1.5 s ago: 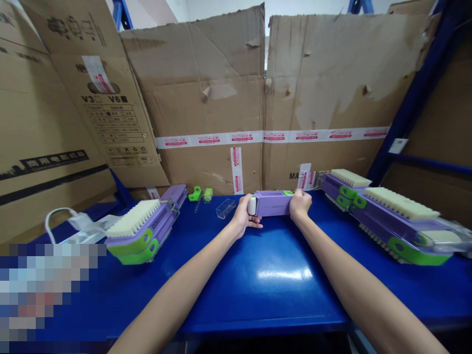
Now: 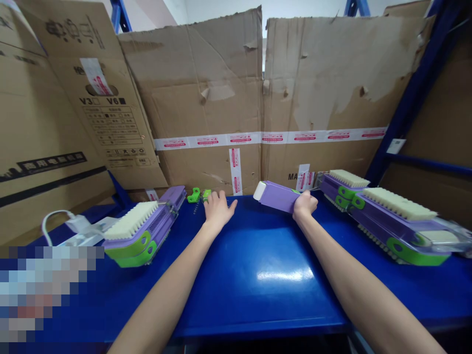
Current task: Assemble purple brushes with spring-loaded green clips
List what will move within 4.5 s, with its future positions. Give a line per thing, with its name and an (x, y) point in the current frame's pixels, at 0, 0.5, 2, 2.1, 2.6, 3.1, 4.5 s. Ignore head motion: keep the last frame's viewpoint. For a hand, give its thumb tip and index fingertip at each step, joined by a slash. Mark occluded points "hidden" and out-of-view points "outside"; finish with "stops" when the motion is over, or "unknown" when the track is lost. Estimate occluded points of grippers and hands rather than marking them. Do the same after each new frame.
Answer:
purple brush with green clip: (278, 197) (279, 198) (271, 205) (270, 204) (270, 201) (270, 201) (267, 211)
clear plastic cover: (231, 209) (235, 208) (241, 207) (243, 203) (246, 202) (249, 202) (258, 220)
left hand: (234, 199)/(224, 197) (232, 205)/(230, 198) (243, 199)/(242, 201) (246, 198)/(243, 197) (251, 201)/(248, 192) (255, 203)/(249, 191) (264, 236)/(257, 205)
right hand: (306, 192)/(299, 194) (306, 193)/(299, 195) (295, 192)/(288, 195) (296, 192)/(289, 195) (299, 191)/(292, 195) (298, 189)/(293, 195) (277, 194)/(276, 191)

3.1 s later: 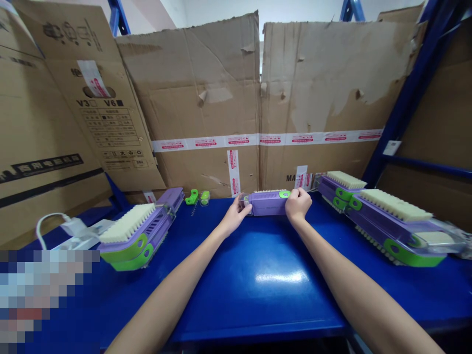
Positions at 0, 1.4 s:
purple brush with green clip: (268, 203) (265, 212)
clear plastic cover: (247, 204) (256, 221)
left hand: (253, 205)/(247, 193) (263, 238)/(255, 207)
right hand: (296, 191)/(291, 197) (275, 195)/(274, 193)

